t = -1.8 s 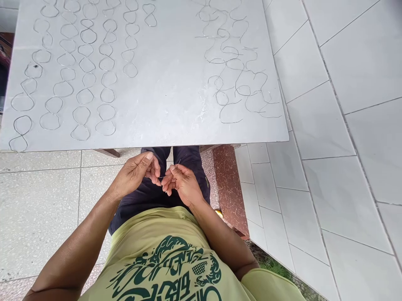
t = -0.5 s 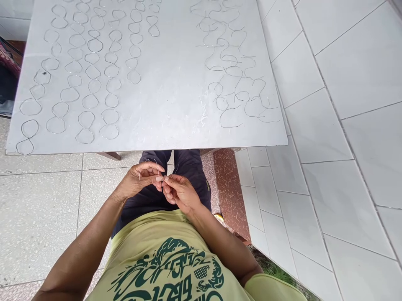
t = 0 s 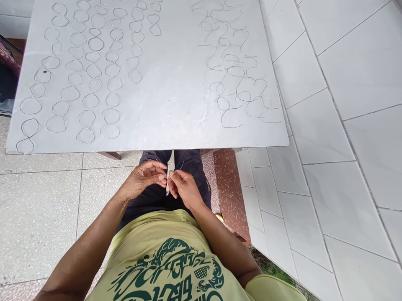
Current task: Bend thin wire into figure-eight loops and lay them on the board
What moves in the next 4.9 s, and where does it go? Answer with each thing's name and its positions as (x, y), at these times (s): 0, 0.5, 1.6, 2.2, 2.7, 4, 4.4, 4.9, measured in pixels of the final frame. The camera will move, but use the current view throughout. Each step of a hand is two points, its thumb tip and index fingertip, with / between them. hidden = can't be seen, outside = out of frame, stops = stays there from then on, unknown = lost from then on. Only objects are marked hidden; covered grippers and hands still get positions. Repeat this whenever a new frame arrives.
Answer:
thin bent wire: (167, 176) (167, 175) (167, 176) (167, 179) (166, 178) (162, 176) (164, 170) (161, 170)
left hand: (164, 178)/(166, 168) (156, 176)/(156, 162) (161, 161)/(165, 168) (163, 169)/(163, 179) (162, 165)/(163, 177) (155, 159)/(161, 162) (159, 158)/(165, 161) (155, 164)/(161, 165)
right hand: (169, 171)/(169, 182) (170, 171)/(172, 182) (169, 170)/(168, 182) (171, 168)/(171, 179) (172, 166)/(171, 178) (175, 170)/(172, 183) (164, 178)/(164, 169) (161, 178)/(159, 166)

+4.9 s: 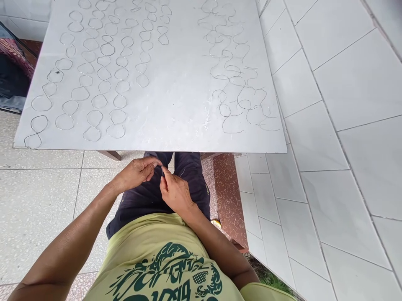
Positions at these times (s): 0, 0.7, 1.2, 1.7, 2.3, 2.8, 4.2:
thin bent wire: (163, 171) (164, 170) (163, 171) (164, 174) (167, 185) (169, 179) (166, 176)
left hand: (158, 165)/(163, 166) (153, 164)/(157, 162) (152, 167)/(155, 163) (158, 162)/(159, 164) (160, 160)/(162, 163) (161, 170)/(167, 168) (164, 174)/(165, 182)
right hand: (163, 179)/(160, 167) (164, 178)/(161, 167) (163, 178)/(161, 168) (162, 181)/(162, 167) (192, 184)/(185, 184) (191, 176)/(185, 182) (189, 174)/(186, 175)

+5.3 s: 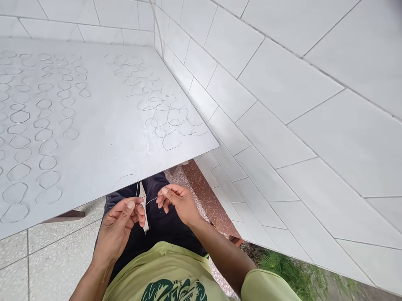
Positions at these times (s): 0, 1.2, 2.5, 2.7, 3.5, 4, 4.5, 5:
thin bent wire: (138, 197) (203, 137) (199, 144) stops
thin looped wire: (69, 129) (69, 129) (74, 142) (89, 159) (117, 199) (109, 212) (122, 222) (120, 221)
left hand: (134, 203)/(142, 202) (149, 223)/(149, 215) (135, 239)/(139, 240) (129, 238)/(133, 235) (106, 222)/(111, 210) (97, 218)/(110, 211) (117, 218)/(123, 226) (118, 220)/(116, 233)
right hand: (164, 189)/(160, 195) (210, 138)/(211, 140) (54, 167)/(49, 152) (82, 189)/(76, 175) (120, 201)/(120, 204) (116, 214)/(123, 216) (123, 210)/(123, 207) (122, 207)/(125, 212)

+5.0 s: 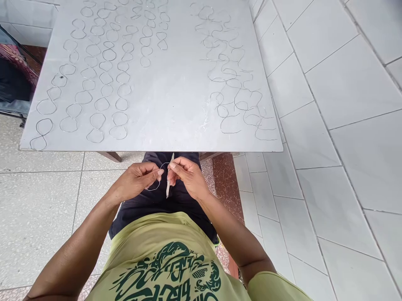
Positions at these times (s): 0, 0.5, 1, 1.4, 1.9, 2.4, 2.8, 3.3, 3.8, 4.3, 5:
thin looped wire: (160, 175) (164, 171) (164, 170) (165, 165) (164, 166) (158, 165) (161, 171) (161, 164) (158, 164) (157, 166) (155, 174)
left hand: (164, 173)/(158, 182) (160, 167)/(166, 172) (165, 173)/(167, 176) (160, 169)/(162, 167) (167, 173)/(168, 177) (160, 174)/(163, 174) (162, 179)/(166, 182) (160, 170)/(165, 168) (161, 167)/(163, 162) (164, 170)/(163, 165) (149, 160)/(153, 163)
right hand: (171, 164)/(169, 169) (172, 165)/(171, 171) (171, 170)/(168, 178) (166, 175)/(166, 182) (176, 162)/(170, 172) (171, 165)/(169, 175) (172, 164)/(169, 175) (168, 167)/(163, 178) (167, 167)/(161, 173) (170, 169)/(163, 175) (170, 173)/(164, 182)

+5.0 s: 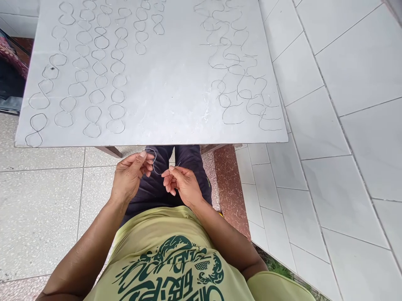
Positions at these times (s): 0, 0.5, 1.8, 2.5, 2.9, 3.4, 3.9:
thin looped wire: (155, 168) (159, 170) (164, 168) (166, 170) (164, 172) (163, 171) (163, 175)
left hand: (147, 154)/(152, 157) (157, 161)/(160, 157) (161, 155)/(164, 157) (162, 157)/(165, 159) (162, 158)/(165, 162) (159, 159)/(164, 157) (163, 175)/(172, 171)
right hand: (170, 167)/(164, 176) (161, 175)/(157, 181) (162, 176)/(159, 182) (165, 177)/(161, 182) (166, 180)/(165, 189) stops

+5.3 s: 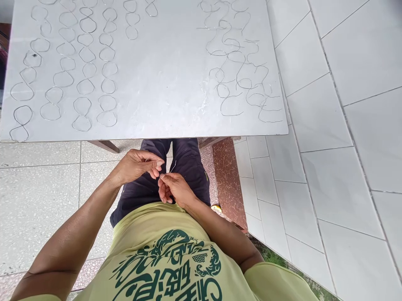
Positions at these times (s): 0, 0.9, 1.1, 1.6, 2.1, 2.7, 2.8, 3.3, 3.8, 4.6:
thin looped wire: (160, 172) (161, 171) (162, 170) (161, 170) (159, 171) (162, 170) (163, 170) (170, 170) (172, 172) (245, 129)
left hand: (165, 165)/(164, 164) (164, 155)/(160, 163) (164, 154)/(160, 163) (165, 155)/(159, 165) (162, 156)/(156, 164) (161, 153)/(158, 162) (161, 153)/(158, 162) (160, 150)/(166, 154) (166, 145)/(169, 148) (163, 156)/(164, 155)
right hand: (159, 173)/(160, 184) (161, 171)/(160, 179) (162, 171)/(164, 173) (160, 173)/(163, 170) (162, 172)/(165, 168) (169, 170)/(171, 170) (169, 170)/(172, 170) (178, 170)/(173, 174) (178, 171)/(176, 180) (265, 118)/(253, 131)

